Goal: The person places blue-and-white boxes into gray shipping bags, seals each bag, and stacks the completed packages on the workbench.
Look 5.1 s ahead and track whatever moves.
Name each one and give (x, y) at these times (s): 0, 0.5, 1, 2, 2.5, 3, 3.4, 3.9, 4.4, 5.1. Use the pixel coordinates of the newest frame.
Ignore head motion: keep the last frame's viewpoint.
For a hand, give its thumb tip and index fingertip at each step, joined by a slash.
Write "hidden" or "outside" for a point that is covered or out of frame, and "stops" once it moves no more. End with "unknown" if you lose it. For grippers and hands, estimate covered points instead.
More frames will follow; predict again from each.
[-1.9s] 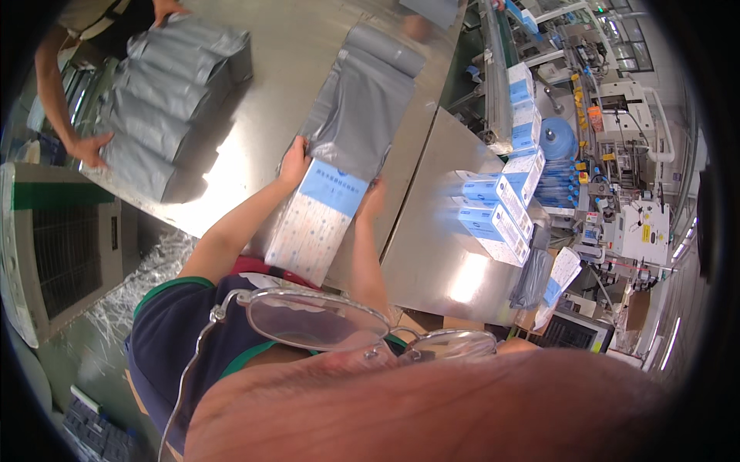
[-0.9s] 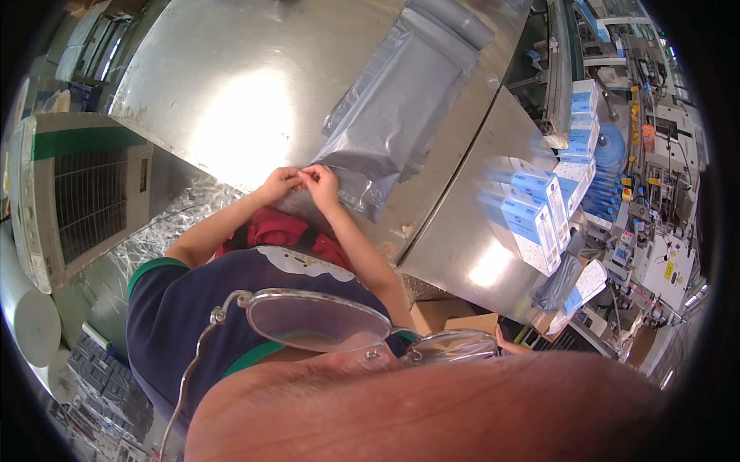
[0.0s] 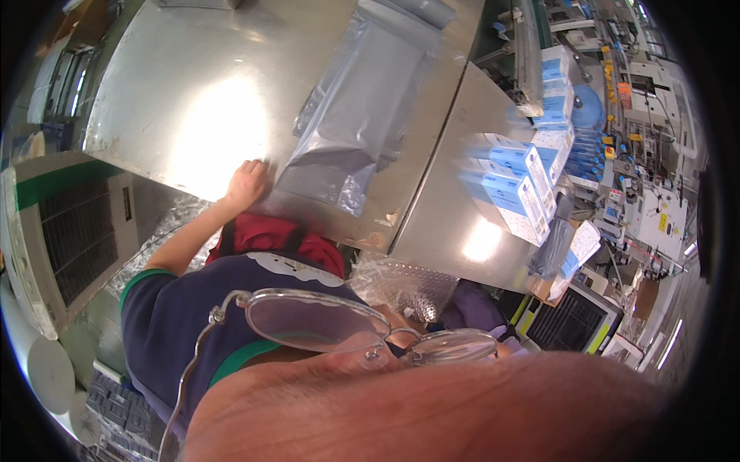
gray shipping bag: (358, 115) (358, 100) (356, 108) (175, 67) stops
blue-and-white box: (516, 208) (516, 208) (516, 208) (405, 163) (344, 180) (342, 169) hidden hidden hidden hidden
gray shipping bag: hidden hidden (368, 95) (368, 95) (378, 71) (369, 70) (344, 152) (357, 115) (358, 118) (363, 94)
left hand: (263, 183)/(268, 170) (296, 125)/(293, 133) (303, 123)/(291, 94) (325, 113)/(331, 107) (368, 107)/(358, 102) (319, 113)/(317, 108) (279, 207)/(280, 206) (287, 188)/(285, 194) (267, 176)/(278, 157) (312, 113)/(307, 103)
right hand: (363, 298)/(363, 296) (381, 171)/(378, 175) (392, 169)/(408, 135) (446, 135)/(453, 128) (377, 115)/(391, 110) (390, 131)/(397, 122) (346, 231)/(349, 218) (304, 188)/(309, 184) (376, 276)/(372, 270) (371, 151)/(376, 142)

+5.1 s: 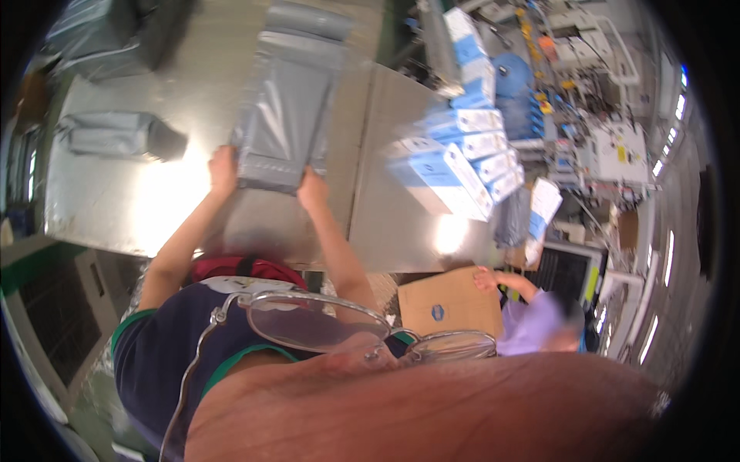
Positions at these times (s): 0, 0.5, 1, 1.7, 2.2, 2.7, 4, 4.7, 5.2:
gray shipping bag: (283, 125) (220, 174) (115, 174) (100, 156) stops
blue-and-white box: (451, 181) (444, 182) (425, 165) (268, 217) (266, 215) hidden hidden hidden hidden
gray shipping bag: hidden (281, 120) (281, 120) (279, 106) (295, 108) (273, 170) (280, 132) (240, 165) (107, 195)
blue-and-white box: hidden hidden hidden (449, 153) (449, 153) (449, 153) (449, 153) (449, 153) (433, 164)
left hand: (240, 155)/(234, 146) (161, 212)/(165, 156) (112, 172)/(116, 150) (261, 145)/(263, 139) (252, 142)/(249, 143) (229, 222)/(225, 222) (232, 172)/(225, 178) (182, 210)/(182, 156) (61, 198)/(61, 176)
right hand: (304, 178)/(307, 168) (444, 185)/(460, 158) (431, 169)/(459, 136) (309, 152)/(315, 141) (322, 161)/(331, 147) (303, 228)/(303, 222) (327, 199)/(325, 202) (433, 144)/(451, 128) (432, 156)/(443, 119)

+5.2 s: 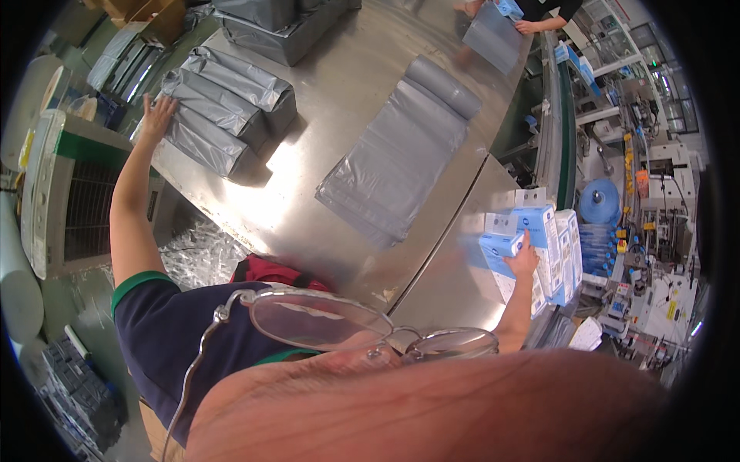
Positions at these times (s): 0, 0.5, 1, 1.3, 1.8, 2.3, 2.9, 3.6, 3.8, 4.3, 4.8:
gray shipping bag: (243, 82) (243, 82) (243, 82) (243, 82) (243, 82) (243, 82) (243, 82) (243, 82) (243, 82) (243, 82) (240, 32)
gray shipping bag: (217, 109) (217, 109) (217, 109) (217, 109) (217, 109) (217, 109) (217, 109) (217, 109) (217, 109) (217, 109) (225, 56)
gray shipping bag: (208, 142) (201, 136) (201, 136) (201, 136) (201, 136) (201, 136) (201, 136) (201, 136) (201, 136) (201, 136) (210, 81)
blue-and-white box: (509, 266) (367, 247) (343, 242) (340, 238) hidden hidden hidden hidden hidden hidden hidden
gray shipping bag: (391, 167) (391, 167) (410, 149) (411, 159) (377, 201) (385, 195) (383, 199) (395, 181) (310, 208) (194, 171) (200, 119)
left hand: (164, 116)/(174, 98) (353, 188)/(360, 182) (386, 188)/(382, 183) (360, 175)/(360, 171) (302, 235)/(299, 232) (304, 236)/(304, 241) (315, 220)/(330, 218) (364, 197)/(356, 172) (259, 223)/(279, 172) (188, 181)/(206, 157) (193, 113)/(211, 96)
right hand: (506, 260)/(529, 228) (410, 235)/(429, 220) (403, 197)/(414, 187) (412, 217)/(423, 213) (370, 274)/(369, 270) (306, 235)/(310, 233) (377, 274)/(374, 261) (378, 247)/(398, 223) (361, 247)/(404, 227) (298, 127)/(323, 117) (298, 102)/(321, 87)

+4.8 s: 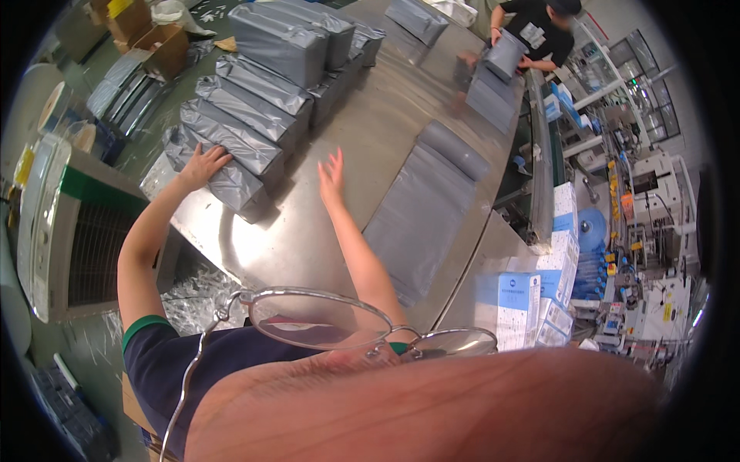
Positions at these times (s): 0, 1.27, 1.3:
blue-and-white box: (517, 308) (405, 316) (397, 319)
left hand: (211, 169)/(231, 152) (371, 255)/(375, 251) (372, 255)/(375, 252)
right hand: (320, 165)/(341, 150) (410, 312)/(436, 293) (403, 313)/(428, 295)

